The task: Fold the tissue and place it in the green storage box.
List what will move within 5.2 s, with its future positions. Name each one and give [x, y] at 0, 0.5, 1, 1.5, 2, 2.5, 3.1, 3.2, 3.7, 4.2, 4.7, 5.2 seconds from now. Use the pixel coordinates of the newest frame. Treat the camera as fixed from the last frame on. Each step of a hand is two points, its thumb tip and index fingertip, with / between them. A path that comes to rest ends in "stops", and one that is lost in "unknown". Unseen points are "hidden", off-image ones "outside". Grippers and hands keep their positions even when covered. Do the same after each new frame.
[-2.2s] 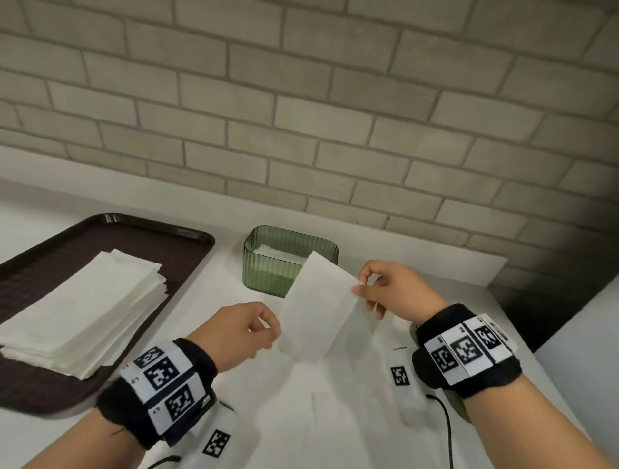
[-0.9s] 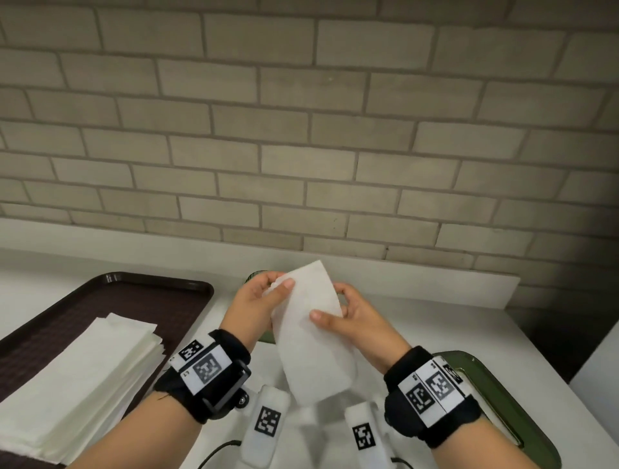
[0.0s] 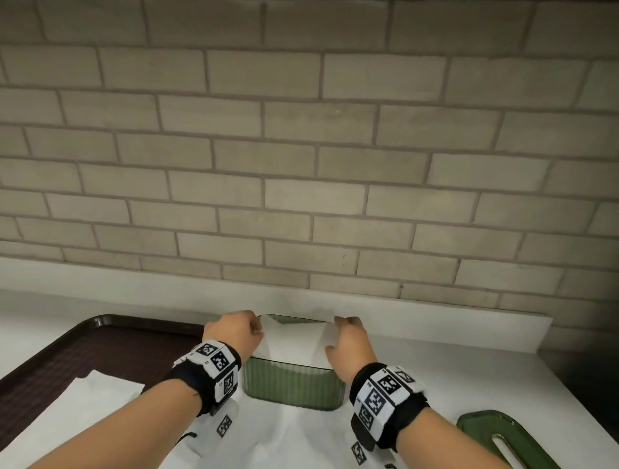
white tissue: [296, 344] [301, 355] [300, 355] [296, 367] [296, 367] [296, 367] [296, 367] [296, 367] hidden hidden hidden hidden
white tissue: hidden hidden hidden hidden hidden outside [365, 358] [350, 333] [290, 330] [294, 342] [298, 354] [294, 355]
white tissue: hidden hidden hidden hidden hidden hidden hidden outside outside [255, 388] [259, 307] [288, 318]
left hand: [261, 325]/[261, 325] [278, 335]/[283, 332] [276, 359]/[278, 354] [295, 421]/[302, 397] outside outside outside outside outside [206, 356]/[217, 356] [224, 327]/[223, 329] [250, 318]/[250, 320]
right hand: [333, 343]/[334, 312] [327, 345]/[321, 333] [325, 369]/[326, 352] outside outside outside [374, 326]/[384, 336] [364, 303]/[365, 314] [293, 304]/[284, 293] [294, 334]/[285, 322] [323, 332]/[309, 318] [334, 360]/[334, 373]

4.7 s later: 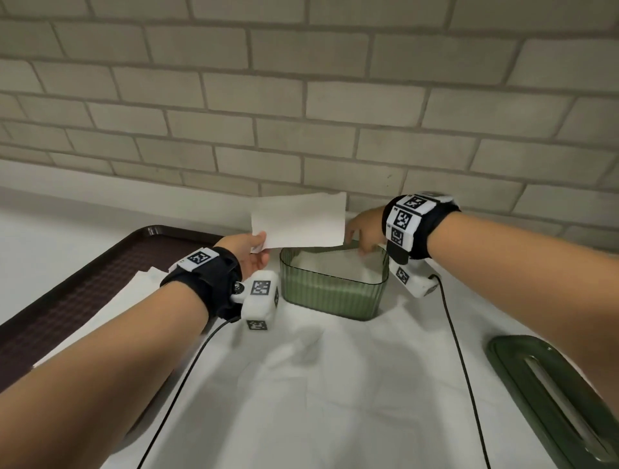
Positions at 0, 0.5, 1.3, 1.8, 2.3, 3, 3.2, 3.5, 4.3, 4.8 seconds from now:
white tissue: [299, 220] [328, 233] [330, 244] [337, 262] [341, 266] [341, 266] [341, 266] hidden hidden hidden
white tissue: hidden hidden hidden hidden hidden [405, 457] [392, 384] [343, 273] [340, 257] [343, 258]
left hand: [265, 238]/[264, 239] [289, 231]/[289, 233] [290, 236]/[288, 239] [303, 256]/[298, 249] [372, 427]/[368, 400] [388, 409]/[385, 405] [380, 348]/[376, 348] [324, 245]/[328, 241] [338, 223]/[344, 221] [330, 233]/[334, 235]
right hand: [362, 248]/[348, 236] [371, 275]/[370, 288] [358, 233]/[364, 232] [360, 258]/[362, 236] [384, 283]/[376, 279] [443, 438]/[425, 436] [447, 442]/[423, 436] [402, 449]/[389, 420] outside outside

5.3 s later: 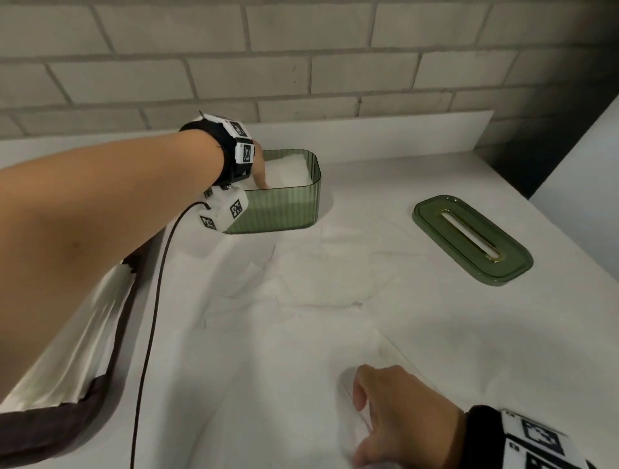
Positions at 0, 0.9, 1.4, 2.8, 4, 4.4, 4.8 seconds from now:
white tissue: [283, 173] [274, 174] [273, 173] [274, 182] hidden hidden hidden
white tissue: [350, 421] [407, 424] [418, 314] [393, 152] [255, 167] [260, 178] [262, 185]
left hand: [266, 191]/[250, 172] [247, 166]/[247, 159] [249, 173]/[247, 160] [269, 180]/[258, 180] [233, 171]/[227, 153] [254, 189]/[254, 168] unknown
right hand: [358, 441]/[356, 402] [393, 371]/[397, 376] [459, 294]/[444, 263] [410, 114]/[389, 114] [286, 164]/[284, 148] [282, 194]/[280, 176] [296, 191]/[291, 187]

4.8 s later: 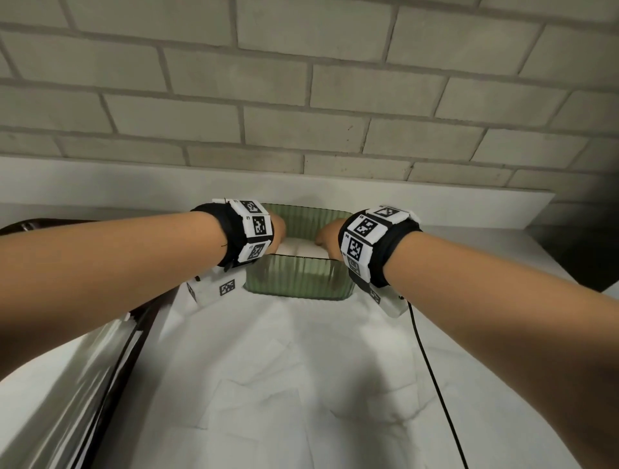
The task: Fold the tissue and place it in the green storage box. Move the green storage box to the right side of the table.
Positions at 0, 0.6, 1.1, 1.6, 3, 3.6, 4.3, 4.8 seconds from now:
green ribbed storage box: [300, 256] [306, 257] [333, 249] [561, 357] outside outside stops
white tissue: [301, 250] [329, 258] [329, 258] [329, 258] [329, 258] [329, 258] hidden hidden
right hand: [332, 254]/[326, 246] [366, 253]/[377, 264] [412, 264]/[405, 271] outside outside outside outside outside

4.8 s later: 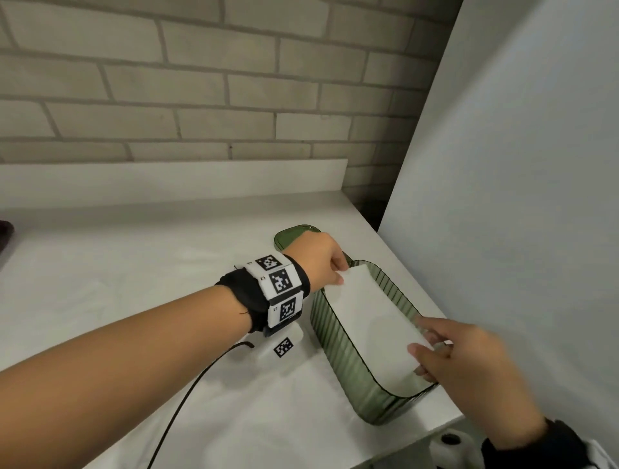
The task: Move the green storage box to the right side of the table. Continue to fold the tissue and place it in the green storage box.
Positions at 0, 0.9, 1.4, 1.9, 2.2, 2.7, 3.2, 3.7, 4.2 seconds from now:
white tissue: hidden hidden [231, 320] [231, 320] [230, 313] [226, 293] [350, 294] [382, 326] [374, 333]
left hand: [343, 275]/[346, 263] [224, 342]/[232, 304] [204, 312]/[191, 272] [228, 292]/[222, 273] [230, 287]/[233, 269] [228, 235]/[228, 229] [262, 255]/[262, 263] [221, 317]/[217, 284] [240, 300]/[234, 285]
right hand: [414, 347]/[414, 338] [408, 366]/[402, 353] [281, 398]/[272, 382] [242, 394]/[242, 362] [244, 385]/[246, 359] [258, 331]/[285, 307] [385, 304]/[379, 298] [408, 333]/[402, 314] [392, 359]/[388, 313]

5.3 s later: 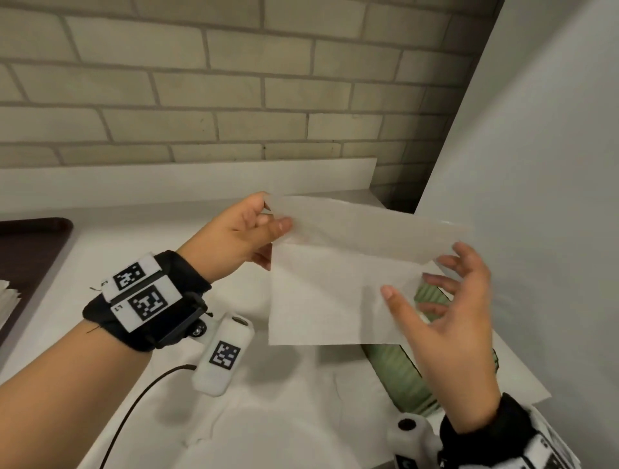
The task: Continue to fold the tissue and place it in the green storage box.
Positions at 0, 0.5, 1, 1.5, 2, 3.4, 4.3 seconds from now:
white tissue: [353, 271] [374, 320] [410, 320] [428, 331] [432, 339] [409, 336] [410, 331]
left hand: [297, 221]/[289, 230] [311, 277]/[311, 242] [355, 289]/[347, 270] [389, 279]/[391, 272] [405, 296]/[403, 274] [380, 321]/[376, 302] [235, 364]/[236, 324]
right hand: [385, 288]/[450, 241] [439, 308]/[439, 323] [486, 308]/[459, 301] [469, 357]/[466, 359] [451, 354]/[450, 330] [406, 364]/[420, 340] [298, 372]/[305, 337]

